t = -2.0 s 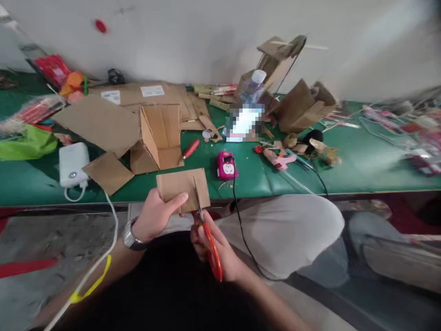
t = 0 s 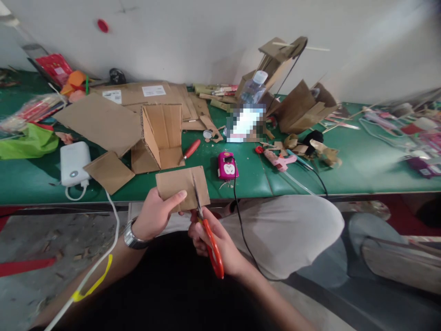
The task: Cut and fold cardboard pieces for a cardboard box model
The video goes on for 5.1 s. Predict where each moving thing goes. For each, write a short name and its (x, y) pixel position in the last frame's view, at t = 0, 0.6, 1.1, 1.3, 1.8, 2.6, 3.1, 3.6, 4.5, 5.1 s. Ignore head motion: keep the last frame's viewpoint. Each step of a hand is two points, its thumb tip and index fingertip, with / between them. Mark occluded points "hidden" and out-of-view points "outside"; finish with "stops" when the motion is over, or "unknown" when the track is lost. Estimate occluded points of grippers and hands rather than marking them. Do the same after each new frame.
small rectangular cardboard piece: (181, 188) (178, 183) (178, 184) (177, 184) (178, 185) (181, 192) (192, 200) (186, 191) (173, 179) (178, 177)
red and yellow scissors: (205, 226) (205, 224) (205, 219) (206, 218) (205, 216) (226, 225) (232, 212) (223, 214) (219, 219) (209, 225)
left hand: (187, 192)/(187, 190) (185, 186)/(183, 184) (187, 187)/(187, 186) (187, 187)/(187, 187) (188, 187)/(186, 191) (183, 192)/(186, 184) (166, 183)/(183, 178) (191, 195)/(189, 192) (179, 181)/(177, 183) (183, 178)/(182, 180)
right hand: (194, 221)/(194, 222) (197, 225)/(189, 213) (204, 222)/(196, 204) (203, 221)/(196, 203) (203, 218)/(195, 203) (219, 228)/(214, 218) (210, 212)/(220, 204) (212, 212)/(214, 205) (206, 219)/(207, 209) (202, 225)/(197, 217)

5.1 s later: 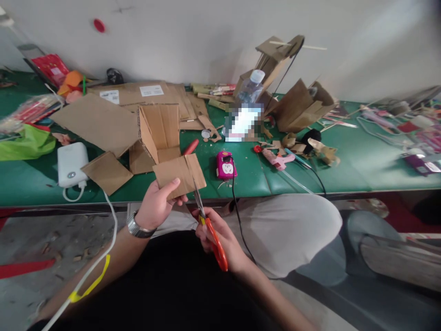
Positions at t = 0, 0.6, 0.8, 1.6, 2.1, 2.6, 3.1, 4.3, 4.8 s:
small rectangular cardboard piece: (176, 177) (176, 175) (174, 176) (175, 175) (184, 159) (184, 158) (185, 159) (179, 165) (176, 180)
red and yellow scissors: (207, 224) (205, 224) (204, 223) (202, 220) (206, 200) (205, 196) (206, 192) (201, 188) (201, 177)
left hand: (181, 178)/(180, 180) (183, 177)/(181, 180) (182, 179)/(181, 181) (182, 177)/(181, 179) (193, 162)/(189, 162) (193, 159)/(189, 160) (194, 162)/(190, 162) (187, 166)/(186, 167) (178, 187)/(174, 178)
right hand: (200, 225)/(195, 216) (197, 225)/(195, 217) (196, 225)/(194, 217) (196, 221)/(192, 216) (201, 199)/(198, 197) (201, 195)/(197, 193) (200, 189)/(197, 190) (196, 191)/(199, 180) (203, 181)/(203, 172)

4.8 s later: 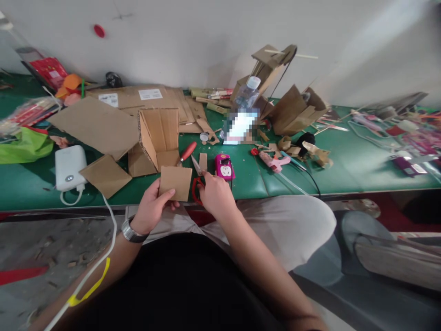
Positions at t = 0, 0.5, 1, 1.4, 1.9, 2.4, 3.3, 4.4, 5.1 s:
small rectangular cardboard piece: (176, 183) (175, 176) (171, 189) (164, 186) (170, 163) (167, 167) (168, 164) stops
red and yellow scissors: (200, 179) (198, 174) (211, 176) stops
left hand: (177, 189)/(173, 181) (174, 183)/(174, 183) (156, 185)/(163, 184) (154, 181)/(160, 175) (166, 177)/(151, 155) (153, 176)/(155, 171) stops
right hand: (201, 184)/(201, 175) (203, 173)/(196, 165) (185, 159)/(181, 162) (174, 187)/(160, 175) (184, 163)/(172, 163) (172, 177)/(163, 166) (173, 176)/(169, 159) (167, 171)/(166, 171) (170, 172)/(163, 164)

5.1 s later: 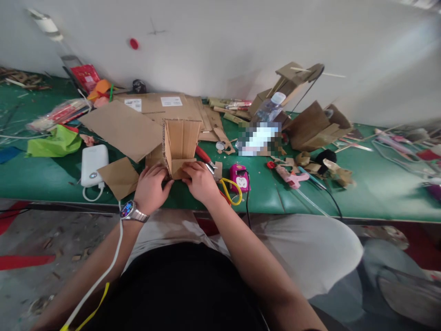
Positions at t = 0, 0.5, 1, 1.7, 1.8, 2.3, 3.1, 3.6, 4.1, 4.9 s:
small rectangular cardboard piece: (183, 169) (181, 167) (181, 167) (181, 166) (181, 165) (181, 166) (181, 165) (181, 165) (180, 163) (179, 151)
partly built cardboard box model: (178, 146) (176, 144) (175, 144) (175, 143) (174, 143) (175, 142) (175, 142) (174, 142) (175, 138) (172, 119)
left hand: (171, 180)/(170, 178) (169, 178)/(168, 176) (171, 176)/(168, 174) (170, 175)/(168, 173) (170, 175)/(167, 174) (177, 174)/(167, 173) (177, 175)/(166, 174) (177, 175)/(166, 172) (175, 170)/(166, 166) (171, 159)/(173, 153)
right hand: (185, 178)/(179, 169) (197, 174)/(182, 167) (198, 176)/(180, 169) (191, 175)/(191, 159) (190, 176)/(191, 162) (190, 175)/(190, 168) (187, 175)/(192, 169) (188, 174)/(193, 168) (189, 174)/(189, 164) (191, 156)/(190, 152)

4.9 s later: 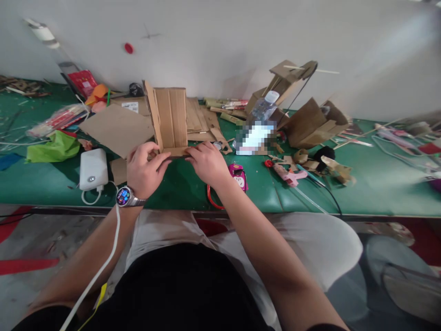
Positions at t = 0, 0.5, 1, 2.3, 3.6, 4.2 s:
small rectangular cardboard piece: (175, 153) (175, 151) (173, 152) (177, 175) stops
partly built cardboard box model: (167, 121) (168, 120) (167, 120) (164, 157) stops
left hand: (167, 161)/(169, 155) (166, 158)/(169, 152) (156, 160)/(156, 150) (182, 198)/(179, 182) (195, 203)/(184, 181) (198, 195)/(185, 173)
right hand: (187, 157)/(186, 153) (187, 154)/(187, 152) (186, 155)/(186, 153) (185, 187)/(186, 179) (186, 179)/(183, 178) (198, 160)/(199, 156)

